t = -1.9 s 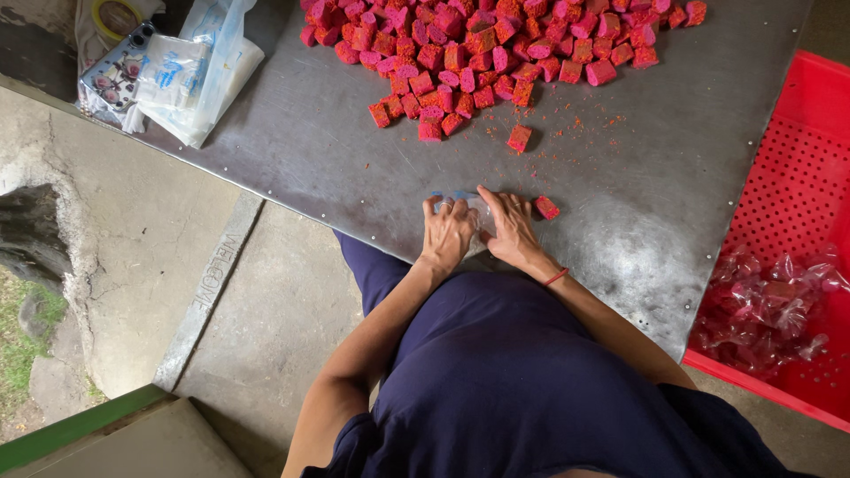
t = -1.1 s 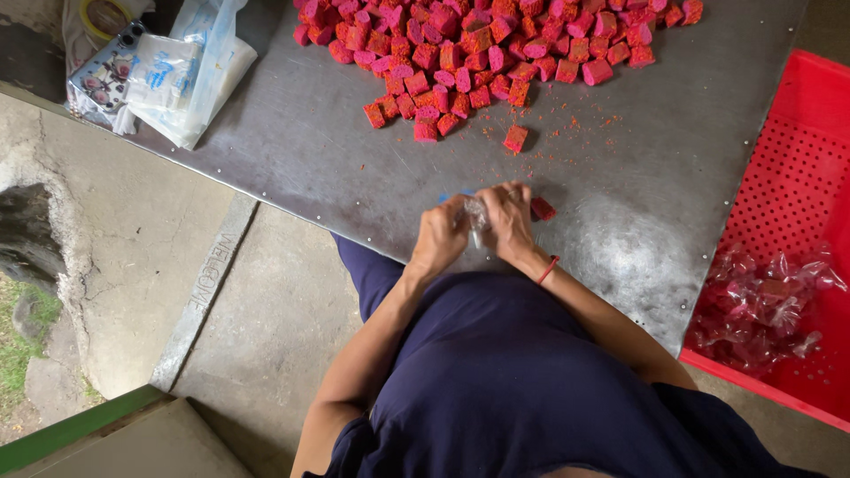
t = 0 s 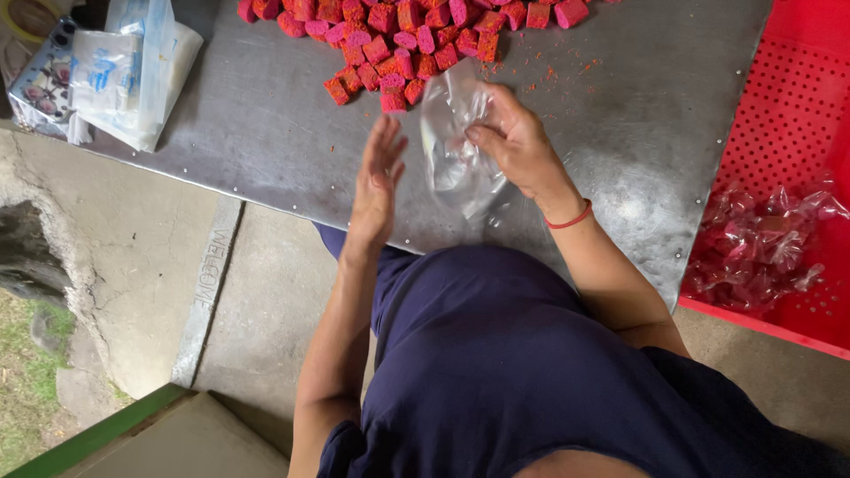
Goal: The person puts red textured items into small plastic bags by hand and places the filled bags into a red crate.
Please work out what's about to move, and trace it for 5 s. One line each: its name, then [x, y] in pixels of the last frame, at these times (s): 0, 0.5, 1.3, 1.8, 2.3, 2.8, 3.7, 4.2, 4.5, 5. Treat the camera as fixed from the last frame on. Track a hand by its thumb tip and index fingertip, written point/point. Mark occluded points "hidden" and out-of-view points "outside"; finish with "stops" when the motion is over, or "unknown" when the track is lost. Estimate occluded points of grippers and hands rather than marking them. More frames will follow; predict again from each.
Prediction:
small clear plastic bag: [458, 143] [454, 183] [474, 176] [469, 217] [408, 179] [373, 178] [429, 64] [473, 94] [468, 60] [452, 56]
handful of red textured pieces: hidden hidden hidden hidden [486, 59] [472, 89] [514, 105] [484, 86] [470, 63] [460, 84]
left hand: [372, 175]/[386, 128] [456, 138]/[454, 125] [455, 133]/[457, 128] [457, 174]/[464, 183] [365, 224]/[386, 193] [362, 196]/[364, 161] [463, 110]/[475, 55] [475, 109]/[467, 57] [466, 74]/[463, 10] [434, 61]/outside
right hand: [470, 132]/[465, 87] [461, 147]/[466, 139] [504, 118]/[516, 143] [477, 170]/[483, 171] [471, 86]/[473, 35] [467, 140]/[458, 86] [518, 58]/[485, 77] [490, 94]/[485, 57] [501, 46]/[496, 17] [477, 47]/[483, 51]

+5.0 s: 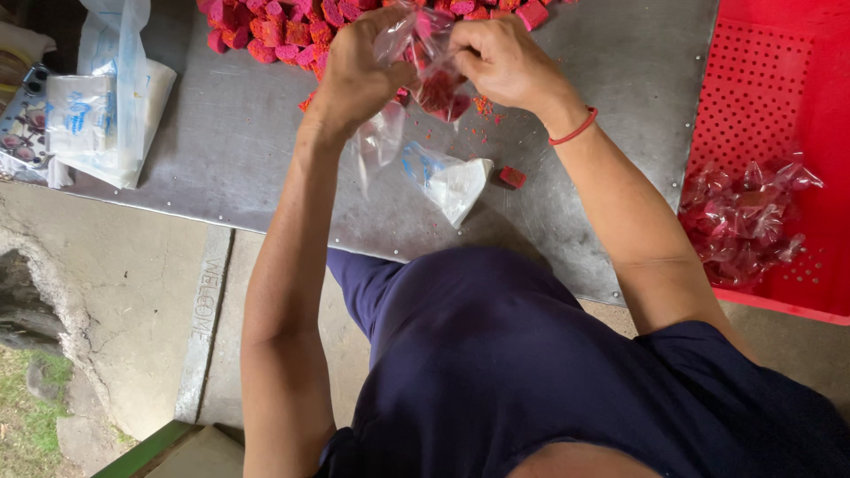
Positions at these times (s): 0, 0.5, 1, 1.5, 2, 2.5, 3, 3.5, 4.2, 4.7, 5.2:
small clear plastic bag: [428, 64] [446, 64] [439, 70] [430, 89] [436, 88] [446, 71] [566, 180] [456, 130] [462, 148] [581, 138] [585, 166]
handful of red textured pieces: [438, 90] [445, 84] [439, 86] [427, 100] [436, 96] [446, 71] [566, 180] [459, 135] [461, 153] [577, 137] [585, 170]
left hand: [410, 70]/[405, 1] [419, 65]/[411, 11] [422, 63]/[402, 46] [409, 75]/[399, 59] [396, 93]/[406, 79] [409, 96]/[418, 72] [489, 162]/[496, 151] [453, 110]/[460, 129] [460, 123]/[460, 122] [465, 97]/[465, 100] [591, 149]/[599, 125]
right hand: [452, 53]/[459, 57] [469, 29]/[478, 43] [469, 52]/[470, 62] [461, 74]/[465, 80] [466, 70]/[469, 79] [499, 61]/[501, 61] [583, 112]/[566, 119] [462, 108]/[462, 105] [465, 135]/[457, 125] [612, 134]/[610, 137] [609, 149]/[607, 149]

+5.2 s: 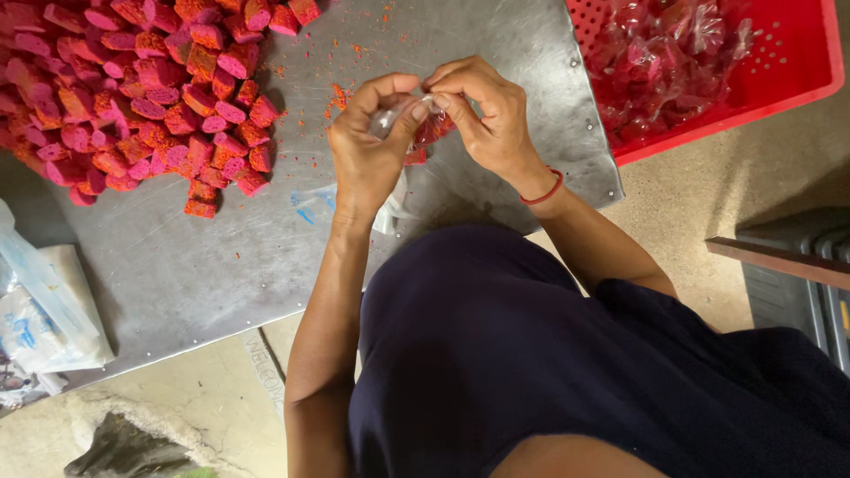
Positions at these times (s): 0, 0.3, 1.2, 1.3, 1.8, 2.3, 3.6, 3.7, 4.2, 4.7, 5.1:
small clear plastic bag: [386, 122] [337, 115] [415, 163] [388, 163] [386, 181] [393, 196] [326, 191] [326, 188] [323, 184] [237, 136] [248, 120]
handful of red textured pieces: hidden hidden hidden hidden hidden hidden outside outside outside [366, 3] [311, 88]
left hand: [421, 103]/[412, 76] [385, 102]/[371, 88] [411, 124]/[392, 133] [378, 122]/[368, 126] [360, 157]/[366, 160] [378, 162]/[387, 162] [310, 192]/[298, 177] [316, 185]/[303, 168] [313, 180]/[287, 162] [258, 130]/[204, 103] [295, 116]/[258, 72]
right hand: [438, 91]/[436, 92] [448, 101]/[451, 103] [425, 163]/[418, 133] [393, 136]/[387, 131] [394, 112]/[432, 122] [386, 154]/[385, 151] [340, 5]/outside [336, 0]/outside outside [366, 22]/outside [314, 68]/[294, 66]

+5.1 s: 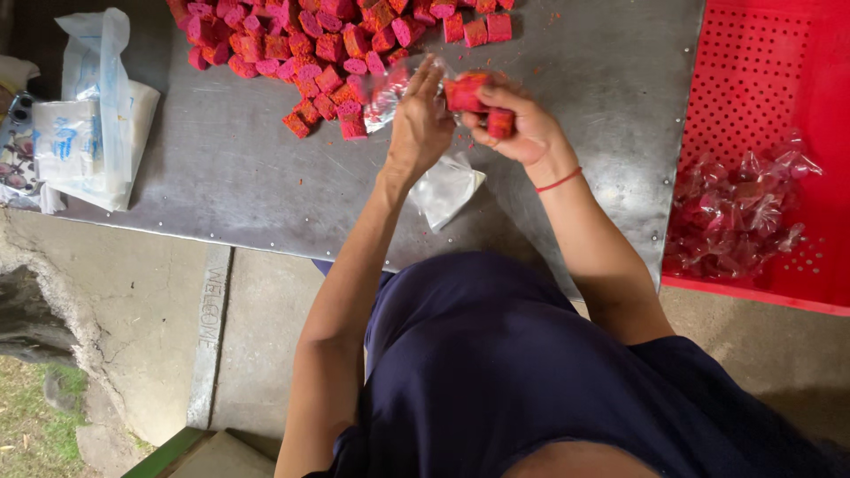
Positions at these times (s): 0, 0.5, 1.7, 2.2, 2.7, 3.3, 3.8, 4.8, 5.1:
small clear plastic bag: [398, 93] [448, 120] [441, 118] [451, 119] [472, 119] [428, 53] [481, 143] [580, 129] [766, 190]
handful of red textured pieces: [478, 102] [462, 116] [439, 125] [451, 126] [471, 125] [428, 43] [484, 149] [576, 130] [763, 194]
left hand: [437, 112]/[436, 62] [447, 132]/[440, 84] [434, 84]/[442, 65] [443, 88]/[435, 74] [441, 106]/[445, 103] [412, 66]/[415, 78] [458, 124]/[461, 102] [517, 130]/[517, 118] [520, 144]/[522, 120]
right hand: [494, 90]/[476, 78] [477, 95]/[463, 86] [467, 135]/[458, 108] [486, 98]/[495, 108] [485, 86]/[488, 95] [455, 84]/[461, 79] [486, 92]/[471, 85] [632, 118]/[627, 111] [816, 191]/[798, 205]

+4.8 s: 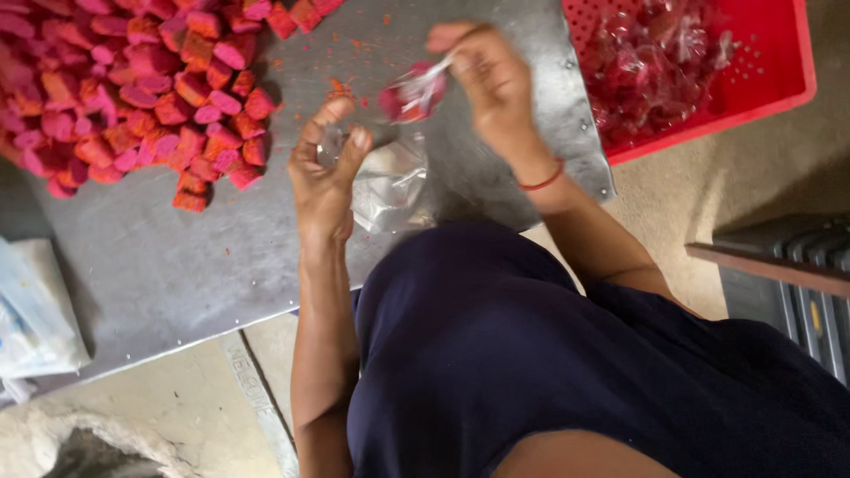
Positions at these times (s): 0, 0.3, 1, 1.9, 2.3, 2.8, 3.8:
small clear plastic bag: [414, 93] [643, 43] hidden hidden hidden hidden hidden
small clear plastic bag: [372, 173] [383, 164] [398, 181] [375, 207] [325, 229] [300, 281] [220, 188]
handful of red textured pieces: [412, 96] [642, 48] hidden hidden hidden hidden hidden
handful of red textured pieces: hidden hidden hidden hidden hidden [252, 95] [331, 49]
left hand: [362, 123]/[357, 111] [373, 135]/[362, 110] [361, 127]/[362, 120] [360, 160]/[366, 162] [293, 233]/[292, 230] [281, 283]/[265, 268] [269, 198]/[222, 177]
right hand: [454, 57]/[446, 52] [688, 20]/[678, 42] [409, 102]/[399, 107] [371, 137]/[380, 107] [306, 142]/[279, 110] [284, 136]/[249, 103] [324, 64]/[324, 33]

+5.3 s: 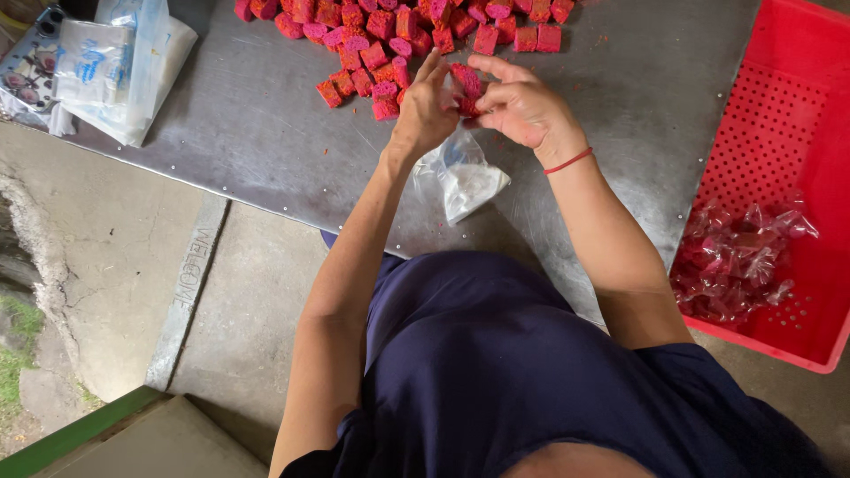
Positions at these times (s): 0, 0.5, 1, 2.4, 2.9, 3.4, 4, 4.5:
small clear plastic bag: [445, 113] [440, 68] [459, 79] [477, 155] [483, 155] [481, 171] [478, 175] [470, 166]
handful of red textured pieces: [466, 89] [445, 66] [460, 98] [485, 164] [485, 163] [483, 174] [478, 180] [473, 166]
left hand: [448, 108]/[442, 54] [442, 76]/[442, 13] [441, 82]/[429, 26] [472, 144]/[478, 126] [475, 143]/[477, 128] [474, 168]/[476, 153] [465, 164]/[476, 148] [465, 146]/[474, 149]
right hand: [481, 100]/[464, 60] [473, 70]/[454, 46] [475, 66]/[479, 73] [499, 125]/[494, 122] [494, 152]/[483, 131] [492, 159]/[487, 151] [483, 145]/[483, 146] [482, 158]/[482, 150]

